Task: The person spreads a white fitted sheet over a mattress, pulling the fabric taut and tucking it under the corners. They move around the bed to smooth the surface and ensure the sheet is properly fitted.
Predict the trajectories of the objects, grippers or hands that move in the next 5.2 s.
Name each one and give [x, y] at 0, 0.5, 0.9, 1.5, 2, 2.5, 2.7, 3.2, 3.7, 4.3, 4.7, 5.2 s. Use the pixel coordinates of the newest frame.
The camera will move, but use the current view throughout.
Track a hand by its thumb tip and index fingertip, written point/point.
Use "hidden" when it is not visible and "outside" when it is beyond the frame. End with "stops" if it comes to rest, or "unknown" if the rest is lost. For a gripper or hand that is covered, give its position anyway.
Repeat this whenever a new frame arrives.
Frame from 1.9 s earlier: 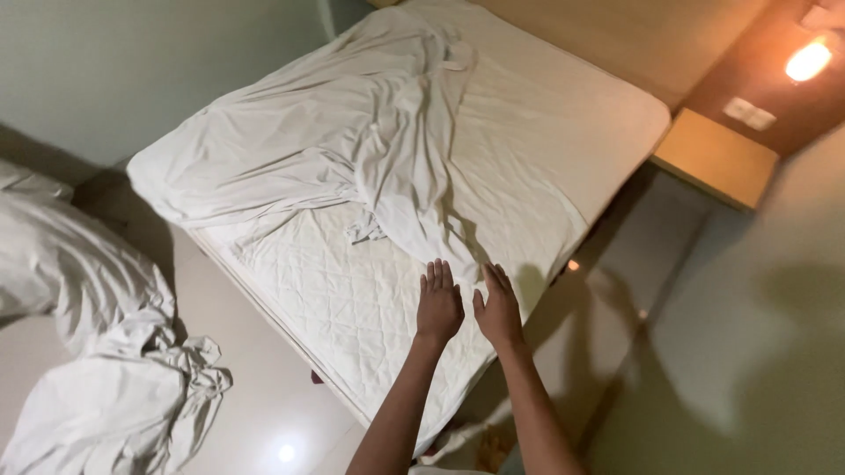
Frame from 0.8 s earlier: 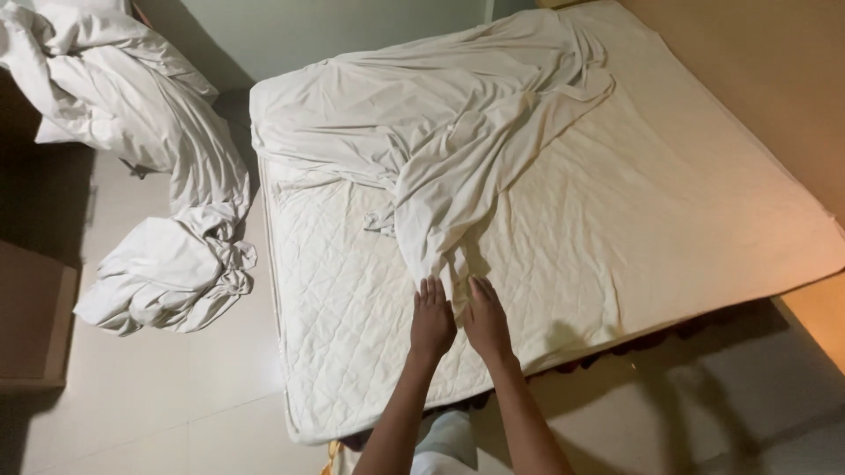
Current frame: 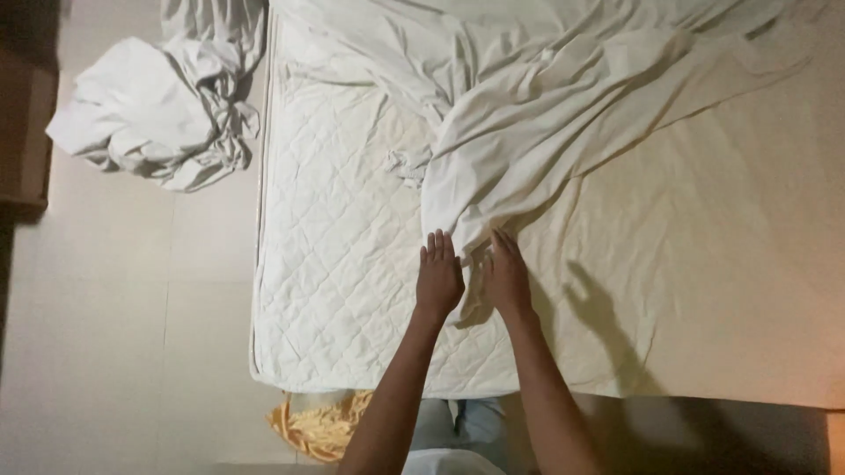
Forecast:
white fitted sheet: [528, 86] [528, 86] [504, 136] [484, 143] [500, 136] [513, 182] [534, 197] [566, 234] [559, 225] [526, 218] [516, 220] [435, 259]
left hand: [456, 261]/[444, 235] [453, 260]/[432, 242] [446, 241]/[422, 227] [444, 240]/[427, 223] [471, 261]/[460, 234] [531, 316]/[525, 296] [553, 340]/[547, 318] [576, 381]/[575, 357] [530, 314]/[510, 289] [476, 264]/[451, 248] [457, 275]/[448, 263] [390, 343]/[383, 330]
right hand: [488, 257]/[495, 228] [475, 252]/[468, 231] [465, 230]/[453, 206] [449, 222]/[440, 200] [477, 234]/[470, 217] [543, 300]/[537, 279] [564, 325]/[559, 305] [589, 366]/[585, 345] [539, 313]/[546, 288] [474, 286]/[479, 262] [465, 290]/[463, 272] [399, 356]/[390, 342]

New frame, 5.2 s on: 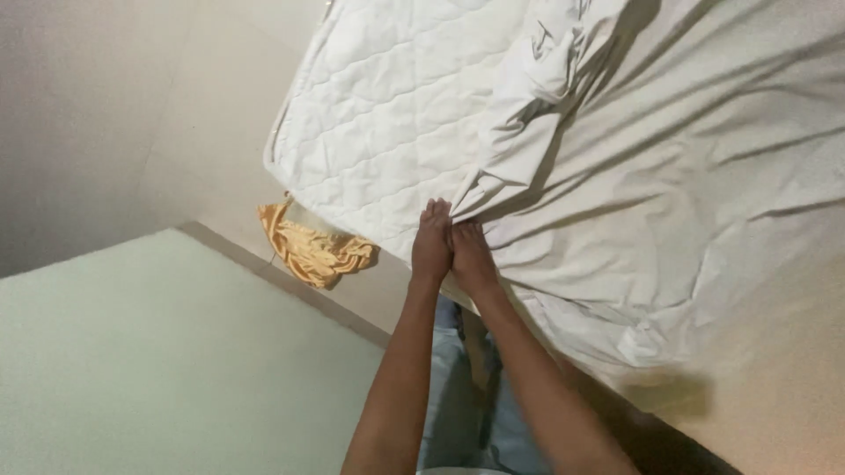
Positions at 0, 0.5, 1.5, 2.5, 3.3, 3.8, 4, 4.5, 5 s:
white fitted sheet: [673, 165] [625, 158] outside outside outside outside outside outside [749, 286]
left hand: [447, 223]/[447, 203] [420, 236]/[410, 216] [657, 333]/[662, 299] [684, 300]/[676, 272] [702, 255]/[676, 227] [676, 252]/[670, 231] [681, 257]/[680, 233] [689, 268]/[666, 243] [681, 256]/[670, 235]
right hand: [451, 244]/[449, 222] [424, 252]/[425, 235] [694, 358]/[732, 336] [724, 310]/[751, 284] [708, 252]/[738, 225] [705, 243]/[717, 221] [707, 237]/[727, 222] [723, 240]/[727, 215] [694, 235]/[689, 210]

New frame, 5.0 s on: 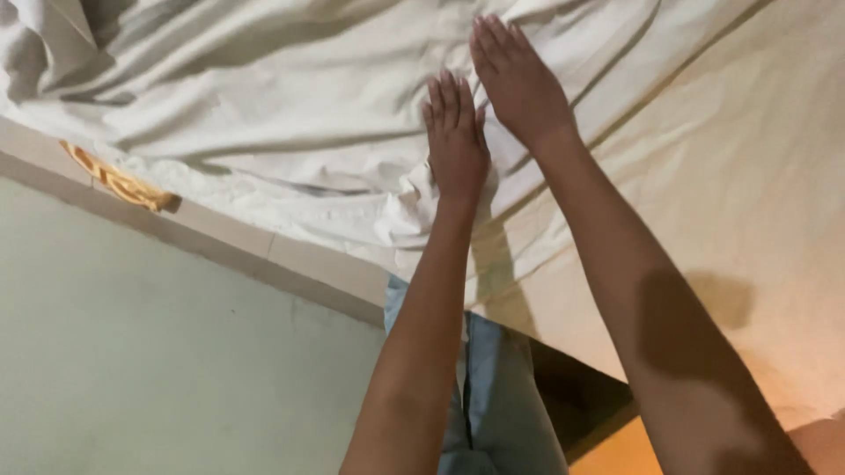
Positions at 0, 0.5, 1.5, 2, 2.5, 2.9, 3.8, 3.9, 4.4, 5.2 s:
white fitted sheet: [317, 73] [458, 158] [493, 110] [480, 114] [573, 162] [685, 154] [676, 143] [659, 145] [674, 161] [671, 214]
left hand: [481, 114]/[461, 81] [569, 200]/[562, 169] [609, 212]/[597, 171] [655, 170]/[650, 123] [724, 175]/[726, 137] [750, 259]/[776, 229] [701, 278]/[721, 250] [676, 254]/[688, 221] [509, 210]/[512, 174] [541, 290]/[559, 266]
right hand: [487, 75]/[475, 34] [587, 177]/[580, 146] [647, 181]/[642, 146] [664, 131]/[657, 98] [738, 146]/[741, 109] [784, 245]/[796, 214] [751, 307]/[773, 274] [716, 283]/[735, 247] [518, 241]/[527, 191] [563, 301]/[558, 272]

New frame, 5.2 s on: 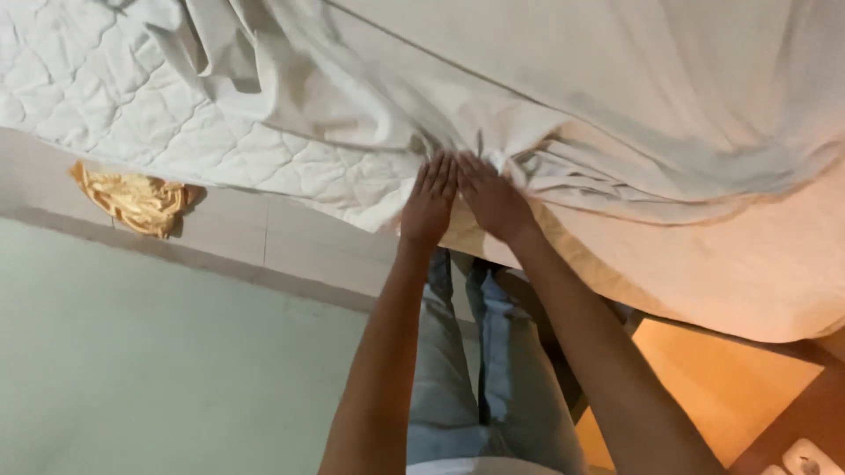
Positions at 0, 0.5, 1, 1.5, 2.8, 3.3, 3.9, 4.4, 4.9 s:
white fitted sheet: [541, 73] [536, 95] [503, 4] [484, 52] [529, 8] outside stops
left hand: [450, 191]/[455, 160] [498, 282]/[502, 254] [508, 285]/[504, 248] [607, 208]/[605, 168] [691, 326]/[716, 301] [648, 252]/[659, 201] [238, 264]/[185, 241] [105, 244]/[24, 218] [41, 108]/outside
right hand: [469, 194]/[456, 166] [513, 289]/[506, 262] [521, 293]/[517, 262] [615, 210]/[621, 173] [711, 319]/[725, 297] [719, 262]/[727, 221] [286, 279]/[246, 236] [104, 253]/[42, 213] [62, 89]/[12, 27]

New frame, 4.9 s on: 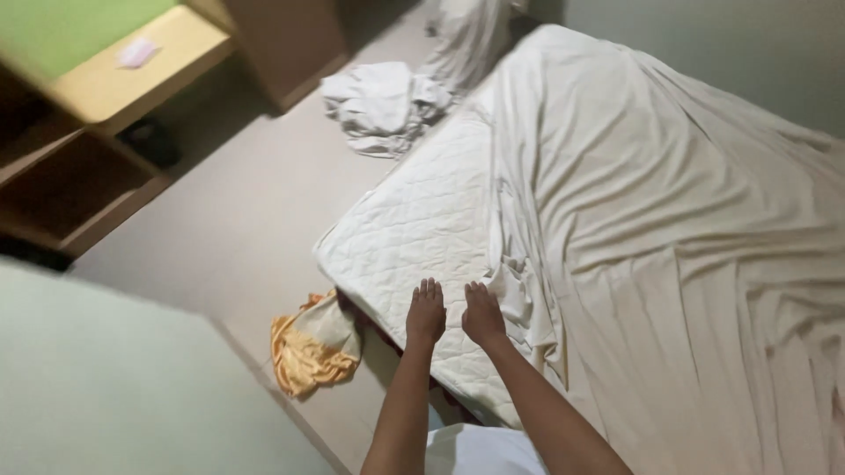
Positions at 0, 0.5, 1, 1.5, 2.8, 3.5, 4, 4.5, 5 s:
white fitted sheet: [673, 231] [673, 231] [673, 231] [609, 339] [512, 274] [548, 321] [537, 325] [529, 302] [511, 271]
left hand: [445, 308]/[436, 282] [493, 285]/[507, 268] [448, 316]/[466, 302] [485, 304]/[502, 291] [357, 313]/[364, 302] [431, 337]/[448, 310] [420, 332]/[434, 324] [376, 331]/[389, 319] [367, 281]/[373, 262]
right hand: [467, 308]/[468, 283] [510, 309]/[525, 294] [473, 337]/[491, 325] [477, 316]/[498, 301] [360, 314]/[367, 298] [449, 350]/[473, 332] [447, 343]/[453, 325] [395, 341]/[400, 324] [391, 296]/[403, 277]

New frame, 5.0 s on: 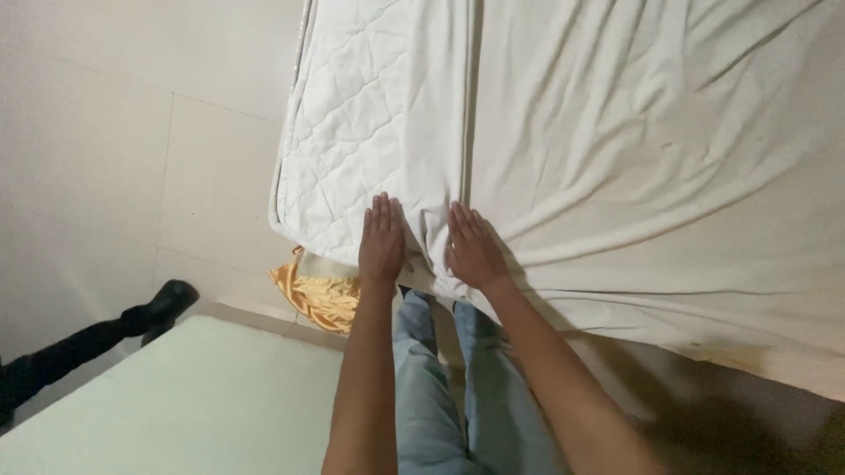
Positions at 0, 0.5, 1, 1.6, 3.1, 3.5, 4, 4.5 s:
white fitted sheet: [634, 145] [589, 139] [523, 126] [502, 110] outside stops
left hand: [398, 229]/[392, 199] [416, 221]/[403, 197] [356, 233]/[347, 212] [332, 244]/[318, 224] [407, 246]/[394, 206] [355, 180]/[332, 134] [338, 73]/[324, 18] outside
right hand: [449, 242]/[451, 208] [429, 214]/[420, 183] [350, 227]/[342, 194] [328, 242]/[315, 214] [441, 251]/[442, 211] [389, 172]/[387, 129] [343, 71]/[339, 17] outside

